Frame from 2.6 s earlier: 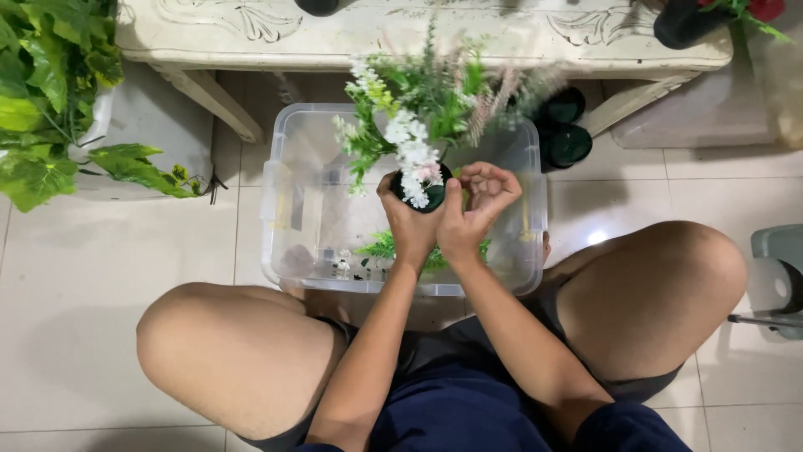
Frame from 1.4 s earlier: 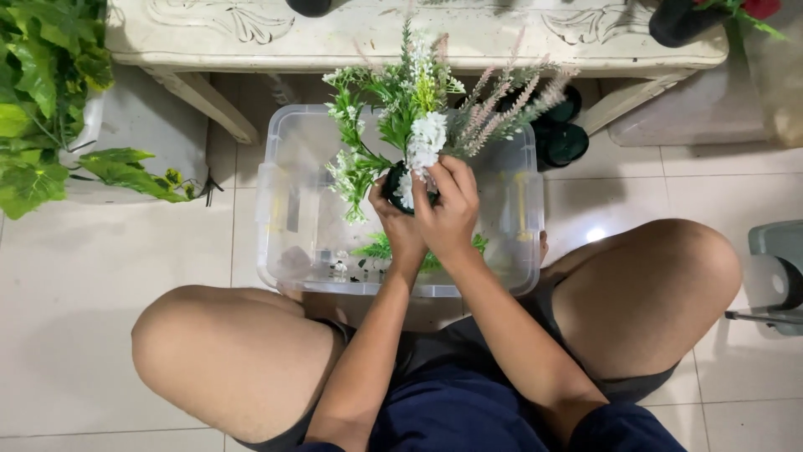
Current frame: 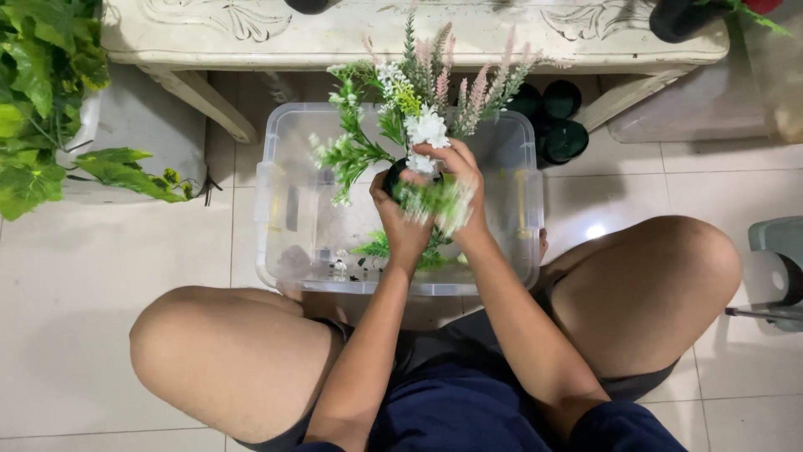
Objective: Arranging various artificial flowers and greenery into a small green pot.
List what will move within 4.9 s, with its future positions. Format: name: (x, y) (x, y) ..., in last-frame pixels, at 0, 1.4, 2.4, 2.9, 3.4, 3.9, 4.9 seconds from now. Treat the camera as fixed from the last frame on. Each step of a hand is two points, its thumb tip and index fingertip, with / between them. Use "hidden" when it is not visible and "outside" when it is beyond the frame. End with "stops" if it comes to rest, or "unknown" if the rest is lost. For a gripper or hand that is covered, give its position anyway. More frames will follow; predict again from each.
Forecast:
small green pot with white and pink artificial flowers: (414, 156) (395, 158) (395, 160) (391, 158) (390, 155) (389, 157) (397, 159)
green artificial fern sprig: (379, 250) (379, 250) (379, 250) (379, 250) (411, 250) (437, 191) (423, 178)
left hand: (441, 194)/(391, 171) (426, 187)/(372, 161) (422, 194)/(372, 163) (419, 191)/(369, 162) (418, 190)/(368, 163) (419, 190)/(369, 163) (425, 188)/(376, 160)
right hand: (404, 181)/(418, 151) (440, 165)/(444, 160) (427, 221)/(429, 213) (421, 241)/(426, 227) (422, 252)/(426, 241) (457, 166)/(456, 163) (457, 174)/(458, 168)

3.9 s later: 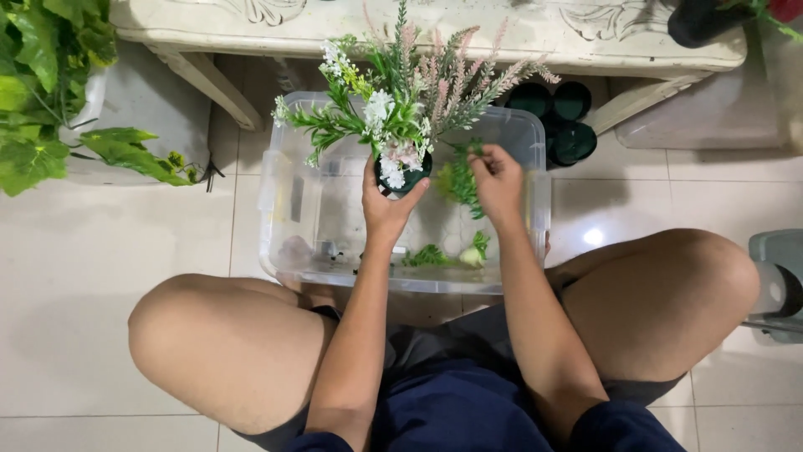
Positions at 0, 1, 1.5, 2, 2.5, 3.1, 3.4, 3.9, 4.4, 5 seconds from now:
small green pot with white and pink artificial flowers: (403, 146) (412, 148) (419, 144) (418, 140) (420, 139) (417, 144) (413, 145) (423, 152) stops
green artificial fern sprig: (464, 180) (475, 158) (443, 171) (444, 159) (449, 153) (445, 152) (439, 151) (456, 170) (454, 176) (453, 182)
left hand: (432, 181)/(382, 151) (439, 180)/(389, 149) (437, 191)/(396, 149) (442, 190)/(398, 147) (438, 188)/(403, 147) (393, 166)/(403, 156) (383, 164)/(394, 157) (389, 171)/(404, 166) (393, 170)/(403, 160) (399, 176)/(400, 157)
right hand: (471, 159)/(471, 156) (474, 166)/(476, 160) (423, 190)/(410, 181) (420, 188)/(411, 174) (417, 192)/(410, 172) (450, 186)/(435, 185) (489, 157)/(475, 161) (485, 155)/(476, 154) (462, 152)/(466, 146) (465, 160)/(474, 149)

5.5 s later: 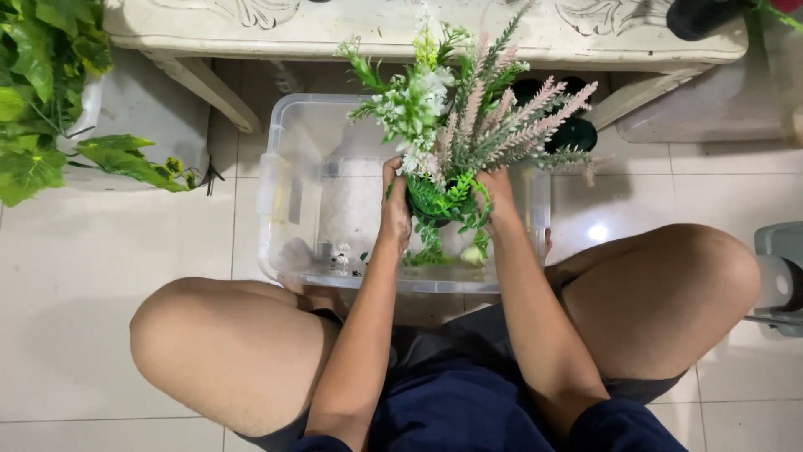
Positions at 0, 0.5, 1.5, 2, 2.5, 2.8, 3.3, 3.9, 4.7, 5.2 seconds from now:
small green pot with white and pink artificial flowers: (434, 161) (440, 164) (424, 156) (425, 154) (420, 146) stops
green artificial fern sprig: (445, 201) (445, 205) (426, 199) (439, 193) (421, 176) (423, 178) (425, 175) (418, 178) (414, 173) (417, 168)
left hand: (404, 171)/(402, 155) (407, 170)/(409, 170) (413, 168)/(419, 156) (411, 159)/(409, 154) (401, 159)/(402, 151) (407, 162)/(406, 156) (401, 159)/(400, 154) (397, 165)/(396, 157) (394, 163)/(393, 156) (397, 157)/(399, 150)
right hand: (469, 172)/(484, 158) (468, 202)/(476, 207) (424, 192)/(451, 149) (471, 188)/(472, 165) (430, 191)/(435, 166) (448, 171)/(452, 155) (443, 184)/(466, 150) (438, 175)/(436, 178) (422, 183)/(432, 167) (406, 194)/(445, 156)

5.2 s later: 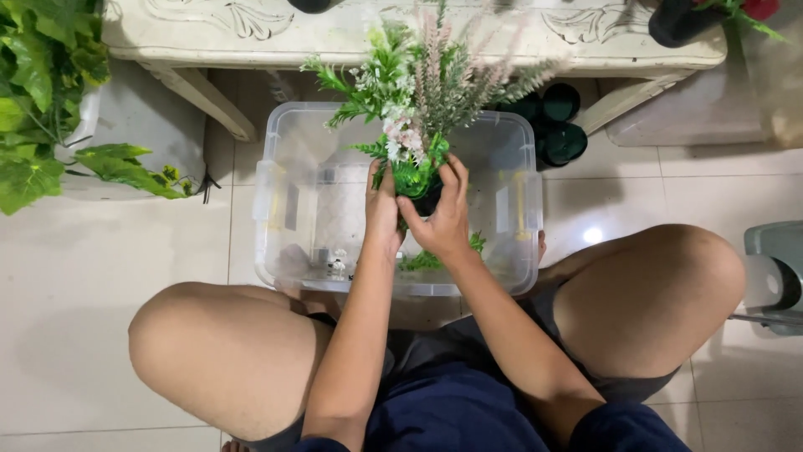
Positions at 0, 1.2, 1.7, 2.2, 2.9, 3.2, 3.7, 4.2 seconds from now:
small green pot with white and pink artificial flowers: (414, 151) (445, 147) (448, 145) (451, 147) (452, 146) (456, 144) (454, 141) (447, 138)
green artificial fern sprig: (409, 175) (435, 178) (442, 178) (446, 182) (446, 181) (449, 177) (452, 171) (449, 170)
left hand: (390, 164)/(392, 157) (401, 157)/(402, 159) (411, 172)/(417, 167) (420, 176)/(423, 168) (419, 177)/(421, 163) (421, 182)/(425, 161) (429, 186)/(431, 167) (432, 184)/(422, 184)
right hand: (399, 200)/(436, 162) (423, 200)/(467, 169) (431, 198)/(473, 166) (431, 202)/(476, 170) (433, 200)/(477, 171) (439, 196)/(481, 169) (439, 193)/(488, 160) (437, 192)/(478, 169)

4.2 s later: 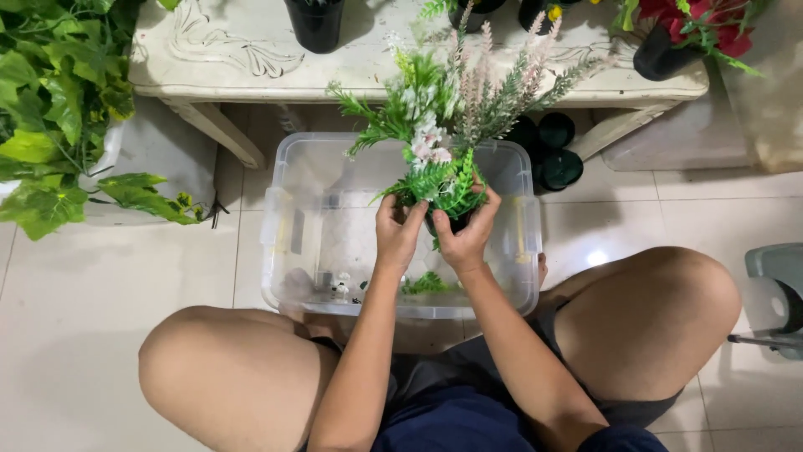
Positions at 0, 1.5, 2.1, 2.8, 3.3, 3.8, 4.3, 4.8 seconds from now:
small green pot with white and pink artificial flowers: (440, 161) (413, 158) (408, 159) (368, 168) (323, 179) (316, 183) (320, 178) (361, 181)
green artificial fern sprig: (443, 191) (423, 188) (415, 184) (372, 192) (328, 206) (318, 209) (321, 204) (361, 206)
left hand: (427, 204)/(417, 204) (412, 189)/(396, 177) (396, 186)/(389, 175) (360, 189)/(350, 184) (318, 203)/(304, 193) (311, 203)/(299, 194) (313, 201)/(299, 191) (361, 202)/(343, 197)
right hand: (432, 212)/(471, 190) (423, 217)/(456, 165) (417, 204)/(443, 178) (375, 206)/(401, 177) (335, 209)/(357, 184) (331, 206)/(340, 185) (336, 206)/(343, 198) (380, 208)/(389, 200)

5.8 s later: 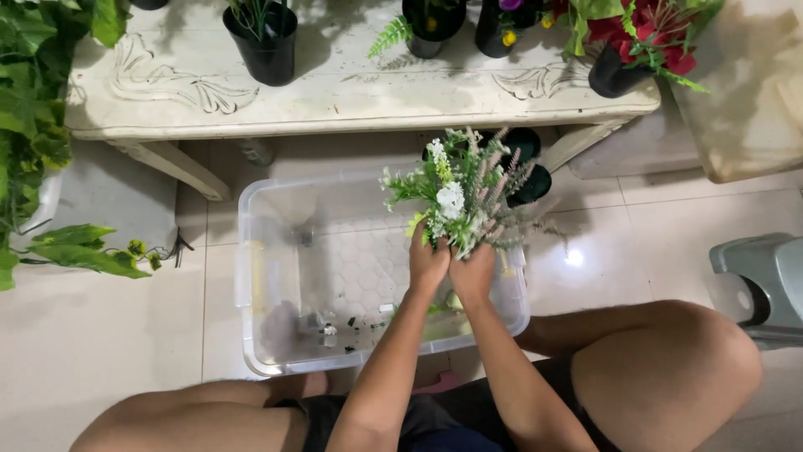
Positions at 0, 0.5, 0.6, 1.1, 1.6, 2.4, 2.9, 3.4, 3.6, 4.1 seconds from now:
small green pot with white and pink artificial flowers: (458, 218) (360, 230) (337, 234) (283, 242) (336, 213) (370, 202) (373, 202) (376, 202) (374, 203) (365, 203)
green artificial fern sprig: (445, 237) (359, 256) (341, 260) (298, 266) (347, 246) (379, 235) (383, 232) (385, 233) (384, 234) (374, 234)
left hand: (443, 241)/(432, 220) (360, 261)/(343, 245) (339, 263)/(321, 249) (290, 278)/(276, 267) (329, 251)/(318, 238) (355, 235)/(338, 216) (357, 237)/(346, 221) (358, 238)/(350, 220) (357, 238)/(352, 221) (347, 237)/(344, 219)
right hand: (457, 248)/(473, 241) (373, 271)/(388, 258) (354, 274)/(366, 250) (314, 279)/(316, 246) (359, 249)/(377, 218) (384, 236)/(416, 209) (385, 235)/(417, 207) (390, 235)/(406, 207) (391, 236)/(406, 208) (371, 256)/(392, 208)

